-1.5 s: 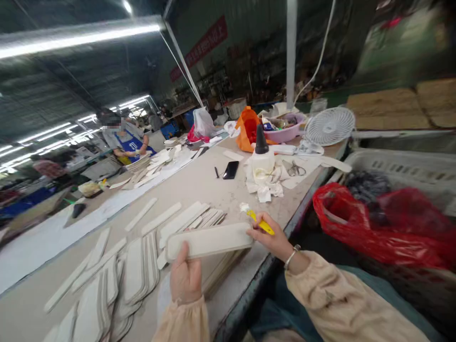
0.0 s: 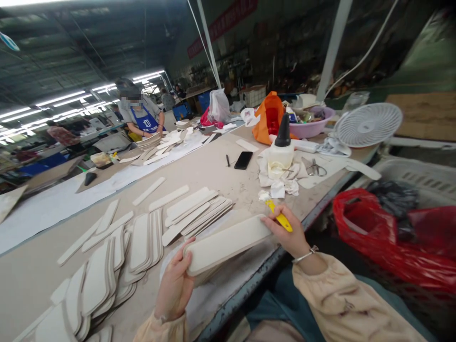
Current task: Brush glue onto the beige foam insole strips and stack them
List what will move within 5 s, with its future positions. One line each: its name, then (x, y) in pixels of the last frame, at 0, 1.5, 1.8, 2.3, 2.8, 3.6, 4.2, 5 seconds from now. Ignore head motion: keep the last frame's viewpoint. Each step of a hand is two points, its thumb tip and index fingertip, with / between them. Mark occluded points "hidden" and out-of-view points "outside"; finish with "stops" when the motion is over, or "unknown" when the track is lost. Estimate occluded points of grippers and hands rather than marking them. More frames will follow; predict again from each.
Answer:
yellow glue brush: (277, 214) (268, 219) (268, 219) (251, 231) (210, 252) (229, 255) (252, 227) (214, 259)
beige insole with white foam layer: (228, 243) (136, 240) stops
left hand: (191, 250)/(193, 238) (125, 238)/(122, 240) (177, 268)/(171, 246) (204, 285)/(190, 251) (202, 278)/(180, 250) stops
right hand: (263, 220)/(275, 219) (259, 223)/(269, 223) (263, 221)/(264, 217) (250, 232)/(246, 227) (208, 247)/(209, 251) (225, 256)/(223, 254) (246, 225)/(247, 227) (214, 250)/(216, 257)

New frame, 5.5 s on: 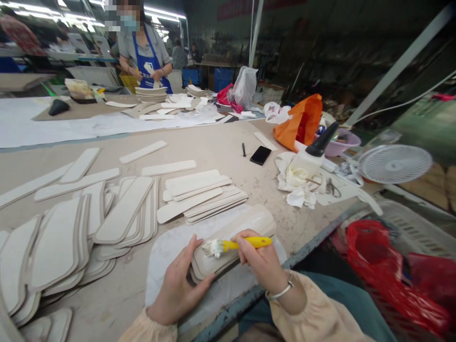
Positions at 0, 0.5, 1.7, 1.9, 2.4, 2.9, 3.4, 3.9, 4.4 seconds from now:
yellow glue brush: (238, 245) (289, 219) (273, 262) (258, 274) (248, 269) (274, 248) (305, 235) (322, 238) (327, 229)
left hand: (208, 271)/(196, 236) (208, 270)/(197, 237) (209, 270)/(198, 236) (208, 270)/(197, 237) (208, 271)/(198, 238) (207, 271)/(199, 240) (206, 270)/(203, 241) (176, 229)/(172, 213) (167, 216)/(163, 218)
right hand: (243, 235)/(238, 243) (284, 218)/(279, 215) (267, 265)/(261, 261) (257, 274)/(250, 270) (246, 271)/(239, 268) (268, 252)/(263, 246) (303, 232)/(295, 232) (321, 234)/(310, 231) (325, 231)/(317, 223)

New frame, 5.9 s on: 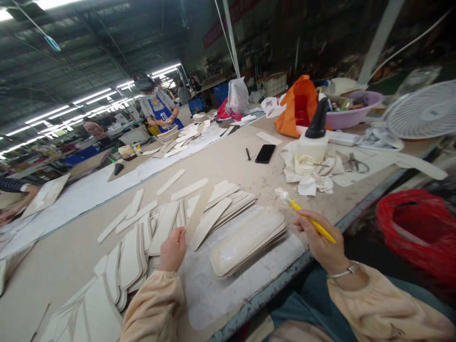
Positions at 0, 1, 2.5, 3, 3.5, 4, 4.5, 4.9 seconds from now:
yellow glue brush: (306, 216) (290, 206) (278, 207) (282, 205) (283, 203) (283, 202) (286, 198) (295, 184)
white foam strip: (199, 212) (241, 235) (250, 235) (245, 239) (243, 239) (242, 240) (243, 237) (250, 231)
left hand: (184, 232)/(186, 232) (218, 238)/(221, 244) (215, 274)/(219, 262) (215, 271)/(220, 262) (215, 269)/(220, 262) (214, 270)/(220, 262) (223, 244)/(218, 229) (250, 232)/(245, 238)
right hand: (302, 220)/(298, 213) (279, 213)/(291, 207) (266, 219)/(278, 210) (272, 215)/(278, 211) (274, 212)/(277, 208) (274, 213)/(278, 207) (271, 213)/(283, 206) (277, 200)/(293, 193)

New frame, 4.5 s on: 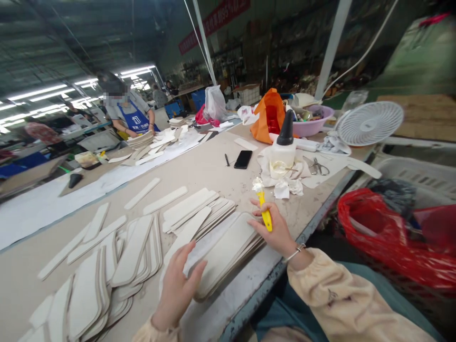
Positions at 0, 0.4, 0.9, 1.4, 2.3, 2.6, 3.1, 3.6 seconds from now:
yellow glue brush: (264, 205) (269, 192) (280, 194) (293, 194) (291, 196) (290, 197) (286, 198) (251, 209)
beige insole base strip: (224, 253) (233, 247) (271, 252) (283, 246) (277, 246) (274, 246) (270, 253) (244, 269)
white foam strip: (224, 249) (231, 242) (262, 249) (273, 244) (272, 244) (270, 244) (267, 250) (243, 266)
left hand: (202, 262)/(196, 244) (230, 245)/(226, 252) (264, 246)/(258, 253) (279, 246)/(278, 245) (285, 285)/(281, 278) (283, 284)/(278, 277) (278, 294)/(275, 286) (250, 306)/(250, 298)
right hand: (250, 222)/(261, 214) (255, 209)/(269, 201) (267, 201)/(279, 199) (279, 198)/(290, 197) (278, 199)/(289, 198) (271, 206)/(286, 199) (270, 206)/(283, 201) (243, 232)/(248, 224)

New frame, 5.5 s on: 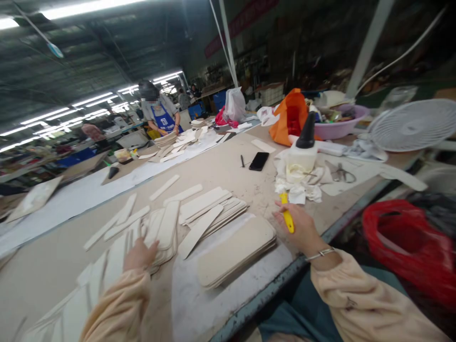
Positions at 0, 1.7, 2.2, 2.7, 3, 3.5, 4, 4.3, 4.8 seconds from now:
yellow glue brush: (286, 211) (302, 169) (303, 166) (266, 211) (229, 255) (231, 248) (276, 223) (252, 244) (235, 257)
right hand: (275, 215)/(276, 212) (296, 166)/(301, 178) (299, 162)/(303, 169) unknown

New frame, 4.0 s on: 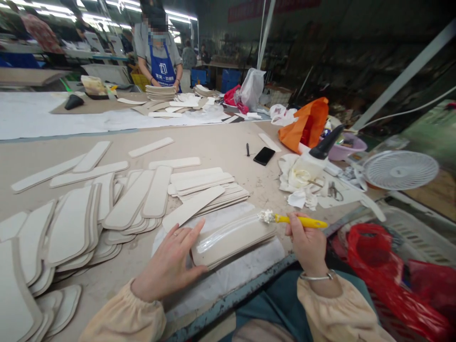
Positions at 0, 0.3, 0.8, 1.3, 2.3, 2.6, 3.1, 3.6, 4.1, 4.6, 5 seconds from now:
yellow glue brush: (294, 220) (271, 236) (248, 244) (296, 226) (276, 235) (235, 247) (288, 233) (283, 229) (326, 230) (337, 228) (339, 230)
left hand: (204, 265)/(203, 221) (205, 267)/(204, 221) (205, 265)/(205, 221) (203, 263)/(204, 223) (205, 268)/(204, 221) (207, 270)/(203, 220) (207, 268)/(204, 220) (206, 265)/(205, 220) (181, 225)/(177, 211) (174, 220)/(174, 220) (178, 225)/(175, 223)
right hand: (291, 216)/(287, 230) (268, 231)/(264, 235) (247, 238)/(244, 256) (294, 221)/(292, 241) (269, 235)/(265, 234) (234, 246)/(229, 248) (282, 229)/(279, 230) (279, 227)/(273, 228) (328, 225)/(319, 222) (346, 227)/(335, 224) (346, 227)/(335, 225)

